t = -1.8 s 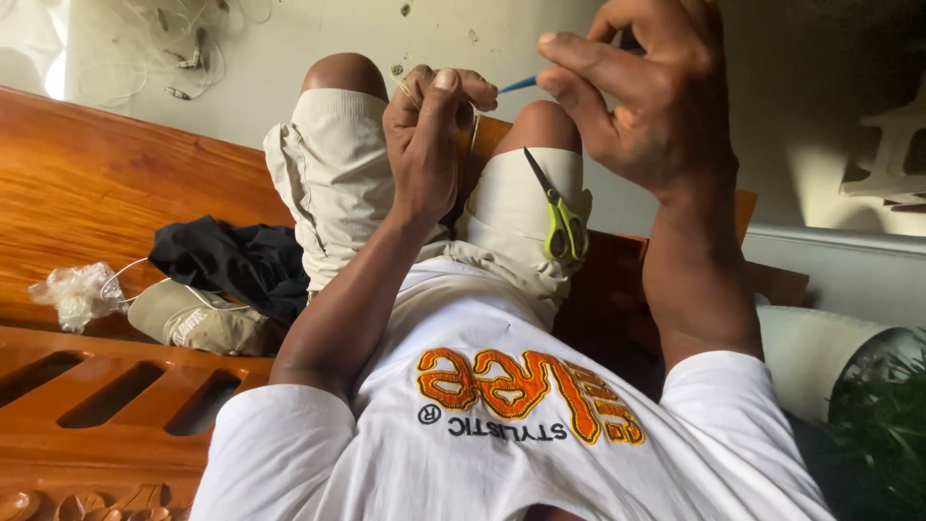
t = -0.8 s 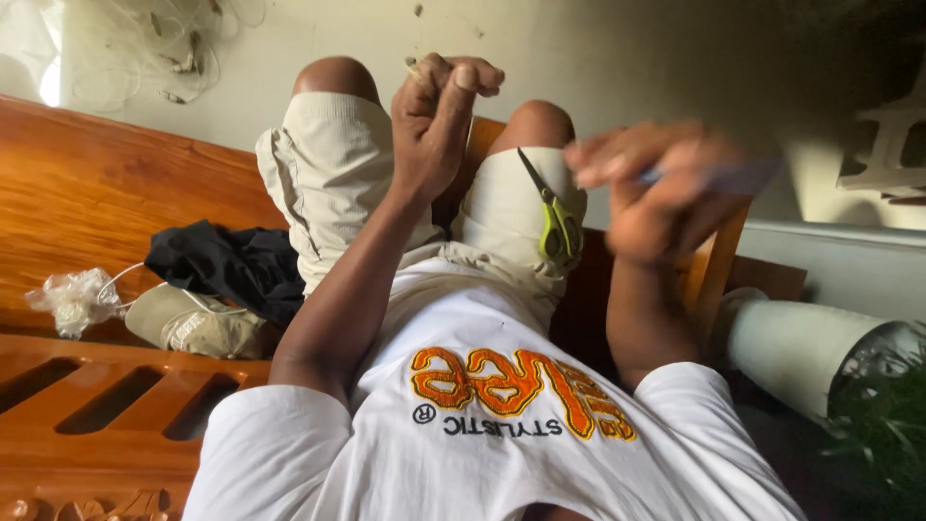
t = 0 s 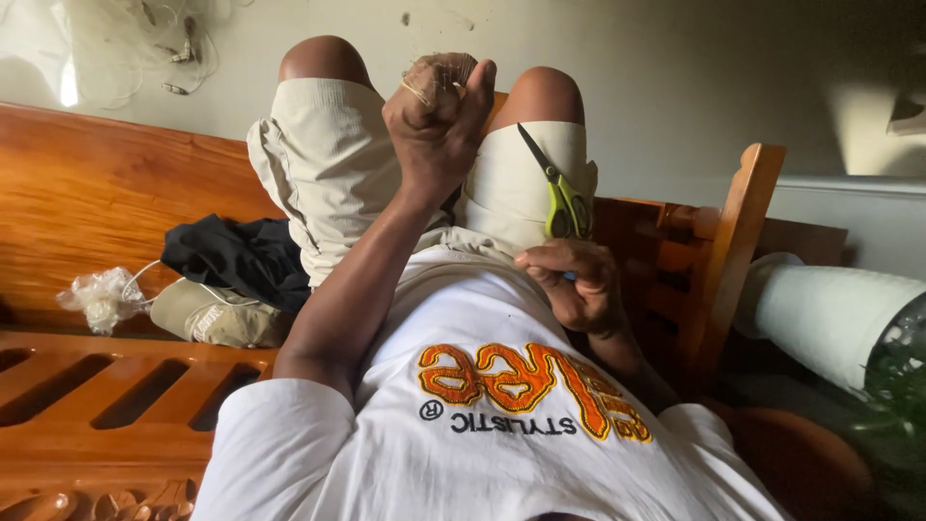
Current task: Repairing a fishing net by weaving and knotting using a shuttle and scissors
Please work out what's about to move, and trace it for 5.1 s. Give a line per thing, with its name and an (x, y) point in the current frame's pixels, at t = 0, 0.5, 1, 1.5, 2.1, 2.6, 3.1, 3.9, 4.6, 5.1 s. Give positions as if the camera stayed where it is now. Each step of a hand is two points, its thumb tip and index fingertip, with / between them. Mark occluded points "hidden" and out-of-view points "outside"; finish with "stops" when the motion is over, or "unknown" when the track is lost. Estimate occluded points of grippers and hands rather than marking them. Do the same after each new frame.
blue netting shuttle: (570, 275) (535, 175) (457, 114) (428, 92) (432, 115) (435, 140) (450, 143) (430, 59) (534, 64) (611, 71)
green-handled scissors: (556, 185) (556, 185) (556, 185) (555, 190) (580, 152) (552, 101) (558, 103) (536, 226) (514, 240) (514, 240)
fishing net with weighted line: (420, 91) (431, 112) (387, 64) (347, 29) (348, 58) (358, 71) (372, 81) (350, 13) (438, 24) (492, 15)
left hand: (486, 70)/(442, 128) (493, 183)/(462, 146) (403, 60)/(465, 63) (351, 22)/(432, 25) (363, 61)/(432, 55) (373, 76)/(421, 108) (395, 78)/(450, 93) (355, 6)/(402, 36) (487, 53)/(516, 50) (497, 26)/(540, 22)
right hand: (530, 264)/(524, 261) (512, 182)/(511, 178) (569, 162)/(584, 110) (560, 211)/(567, 191) (569, 173)/(589, 144) (560, 121)/(574, 68) (579, 117)/(585, 70) (553, 254)/(552, 229) (530, 80)/(542, 39) (578, 80)/(578, 80)

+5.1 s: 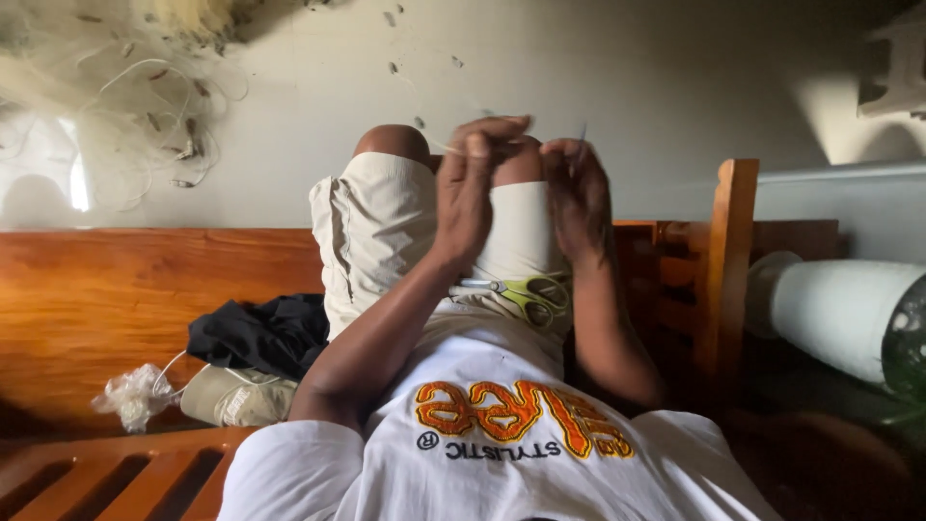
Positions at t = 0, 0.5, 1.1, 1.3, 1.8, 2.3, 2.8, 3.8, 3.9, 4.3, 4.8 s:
blue netting shuttle: (582, 148) (763, 163) (768, 168) (758, 176) (749, 178) (817, 171) (791, 153) (787, 225) (832, 229) (847, 211) (856, 213)
fishing net with weighted line: (470, 123) (638, 111) (653, 150) (647, 155) (656, 169) (654, 139) (641, 121) (688, 137) (691, 124) (720, 140) (704, 146)
left hand: (477, 142)/(513, 129) (527, 102)/(556, 97) (446, 151)/(455, 127) (440, 146)/(445, 118) (424, 142)/(431, 140) (507, 168)/(497, 156) (544, 187)/(539, 172) (550, 86)/(548, 71) (522, 79)/(513, 68) (493, 141)/(485, 130) (511, 165)/(502, 151)
right hand: (554, 159)/(554, 158) (754, 135)/(743, 88) (753, 142)/(733, 109) (742, 148)/(722, 118) (741, 155)/(713, 127) (817, 146)/(788, 117) (783, 131)/(760, 100) (758, 193)/(762, 169) (813, 190)/(814, 168) (841, 170)/(829, 152) (853, 175)/(846, 150)

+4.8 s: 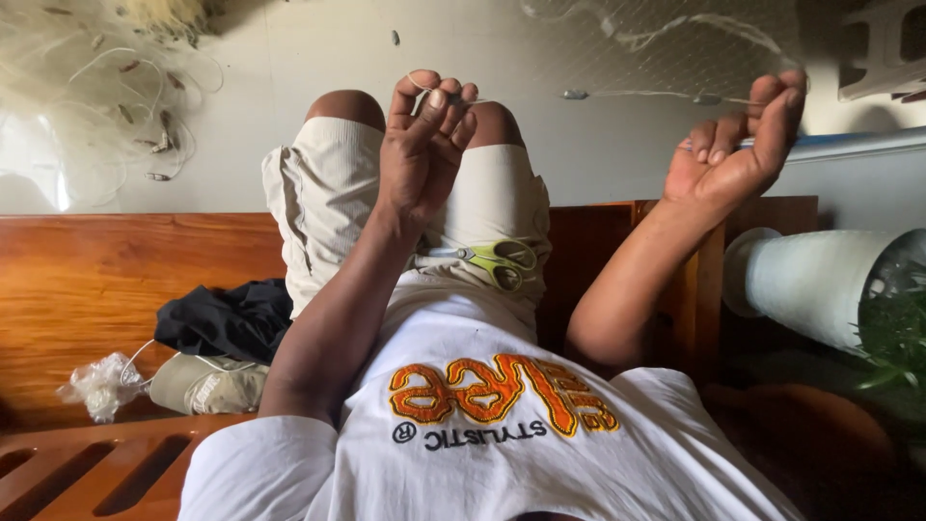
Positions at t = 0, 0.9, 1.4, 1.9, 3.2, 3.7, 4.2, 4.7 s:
blue netting shuttle: (799, 140) (831, 178) (834, 163) (855, 171) (627, 99) (592, 116) (503, 162) (516, 248)
fishing net with weighted line: (637, 72) (673, 75) (690, 42) (699, 34) (469, 144) (499, 156) (364, 152) (235, 155)
left hand: (441, 101)/(430, 85) (529, 49)/(577, 77) outside outside/(557, 7) (467, 188)/(466, 188) (458, 202)/(465, 206) (321, 169)/(334, 170) (253, 160)/(221, 169)
right hand: (792, 100)/(785, 76) (809, 139)/(798, 117) (806, 122)/(794, 107) (835, 129)/(821, 111) (617, 77)/(584, 91) (553, 121)/(537, 104) (461, 173)/(475, 166) (508, 267)/(507, 244)

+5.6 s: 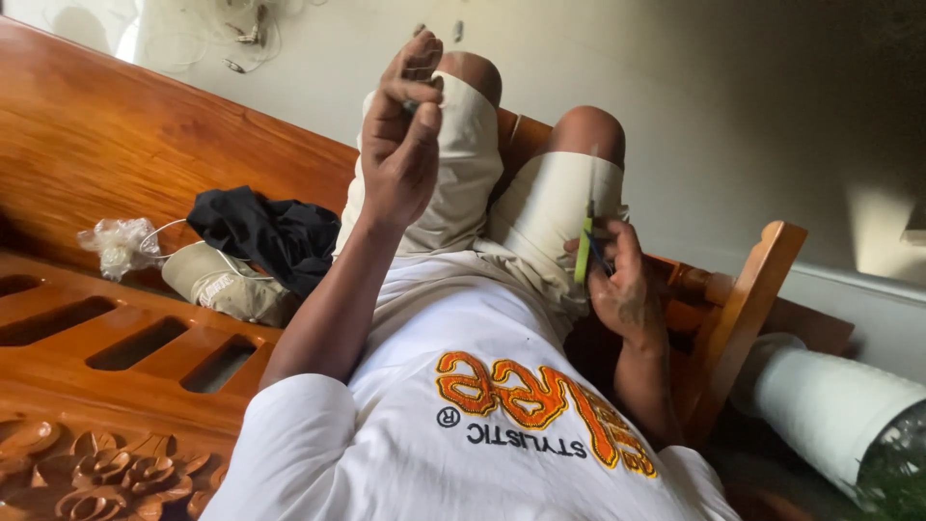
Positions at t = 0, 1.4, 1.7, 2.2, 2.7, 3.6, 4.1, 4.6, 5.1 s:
blue netting shuttle: (602, 249) (552, 229) (554, 229) (566, 226) (577, 217) (584, 207) (594, 211) (583, 216) (584, 237)
green-handled scissors: (587, 229) (538, 193) (539, 193) (551, 191) (557, 184) (567, 178) (578, 177) (567, 188) (560, 210)
fishing net with weighted line: (427, 69) (438, 93) (459, 97) (476, 100) (483, 100) (496, 110) (495, 106) (471, 96) (473, 91)
left hand: (432, 109)/(435, 104) (442, 129)/(409, 127) (452, 139)/(419, 132) (482, 149)/(448, 148) (479, 137)/(448, 148) (501, 155)/(465, 166) (497, 149)/(472, 132) (471, 125)/(446, 119) (477, 124)/(459, 119)
right hand: (579, 251)/(588, 227) (527, 238)/(532, 184) (524, 239)/(533, 185) (539, 232)/(549, 182) (544, 206)/(572, 169) (565, 196)/(584, 164) (580, 201)/(592, 164) (560, 209)/(578, 171) (554, 239)/(571, 193)

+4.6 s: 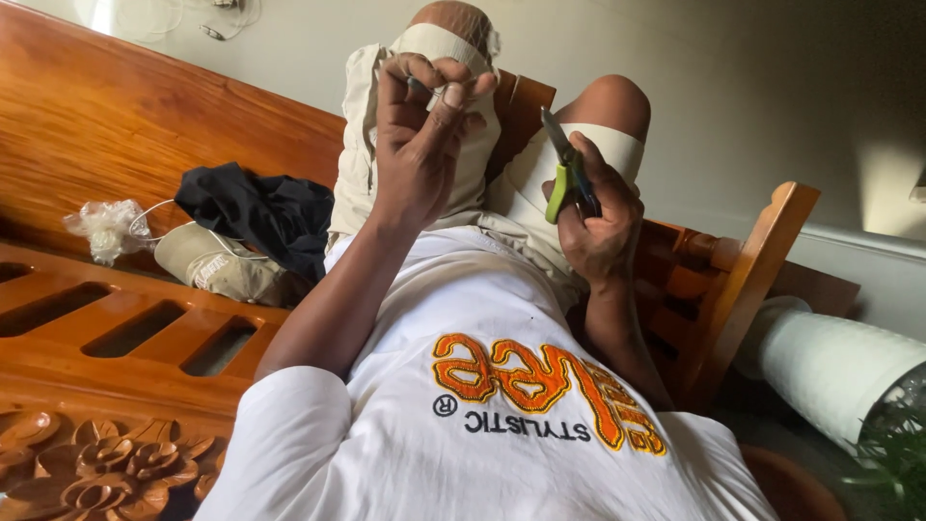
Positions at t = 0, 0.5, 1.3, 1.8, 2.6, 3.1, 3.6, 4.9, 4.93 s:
blue netting shuttle: (583, 188) (584, 210) (571, 271) (562, 263) (694, 166) (792, 49) (770, 61) (870, 112) (880, 113)
green-handled scissors: (566, 159) (559, 182) (536, 250) (545, 256) stops
fishing net with weighted line: (457, 58) (460, 53) (469, 66) (483, 75) (551, 83) (605, 78) (591, 76) (509, 58) (508, 60)
left hand: (458, 92)/(431, 86) (465, 90)/(445, 85) (474, 108)/(451, 101) (485, 133)/(454, 135) (579, 153)/(539, 137) (644, 160)/(581, 127) (639, 156)/(579, 126) (528, 111)/(503, 97) (530, 114)/(500, 102)
right hand: (558, 182)/(578, 139) (553, 213)/(570, 164) (570, 289)/(563, 256) (568, 292)/(569, 259) (712, 170)/(686, 159) (840, 53)/(786, 24) (821, 60)/(755, 32) outside/(916, 76) outside

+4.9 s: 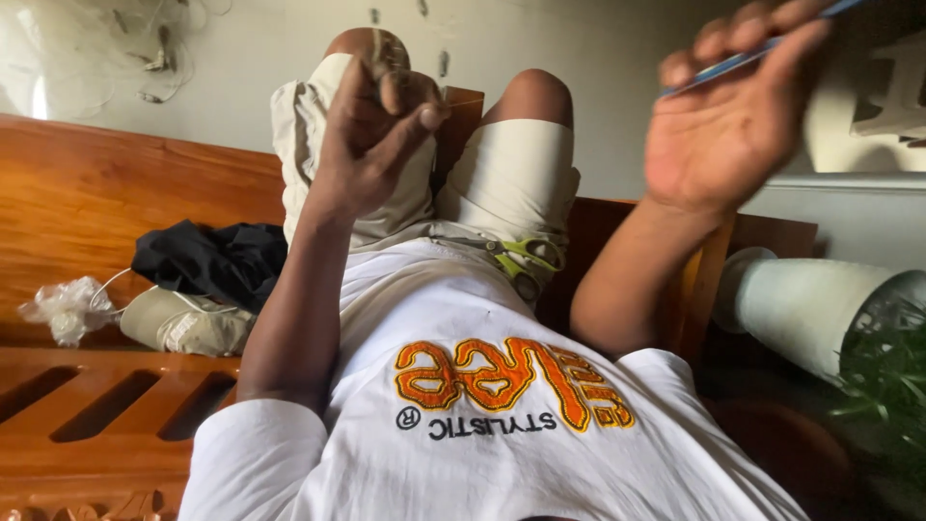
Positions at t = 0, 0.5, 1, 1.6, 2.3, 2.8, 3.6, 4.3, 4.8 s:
blue netting shuttle: (752, 55) (783, 111) (657, 119) (494, 129) (495, 112) (487, 123) (474, 135) (482, 131) (472, 131)
fishing net with weighted line: (398, 65) (387, 73) (380, 76) (386, 78) (383, 88) (381, 97) (361, 96) (372, 105) (381, 111)
left hand: (431, 113)/(401, 106) (421, 118)/(389, 106) (411, 123)/(370, 119) (424, 132)/(383, 134) (420, 134)/(388, 129) (389, 146)/(373, 113) (338, 140)/(343, 131) (376, 146)/(351, 137) (392, 151)/(370, 150)
right hand: (812, 38)/(790, 11) (901, 105)/(888, 121) unknown

